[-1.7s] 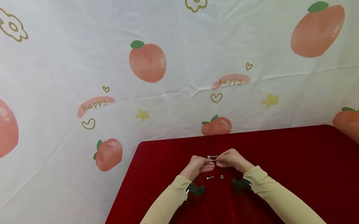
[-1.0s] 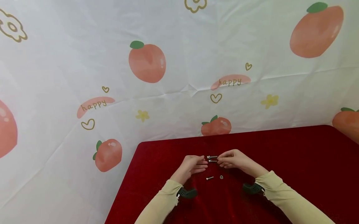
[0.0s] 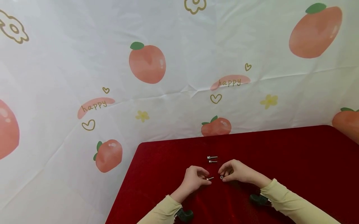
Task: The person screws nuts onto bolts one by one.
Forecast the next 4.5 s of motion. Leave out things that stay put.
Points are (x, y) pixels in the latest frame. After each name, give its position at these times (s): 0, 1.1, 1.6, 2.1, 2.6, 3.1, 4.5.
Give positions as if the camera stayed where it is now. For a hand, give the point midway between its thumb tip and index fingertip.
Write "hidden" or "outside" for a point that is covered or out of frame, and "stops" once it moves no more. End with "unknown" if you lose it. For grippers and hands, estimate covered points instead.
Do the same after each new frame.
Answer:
small silver bolt: (210, 179) (209, 178) (209, 177) (209, 177) (213, 167) (214, 164) (215, 161)
small silver hex nut: (222, 177) (222, 178) (222, 178) (222, 176) (219, 167) (217, 164) (218, 161)
left hand: (209, 180) (207, 177) (207, 177) (207, 176) (210, 167) (211, 165) (213, 162)
right hand: (220, 179) (220, 180) (220, 180) (221, 177) (218, 168) (216, 164) (218, 161)

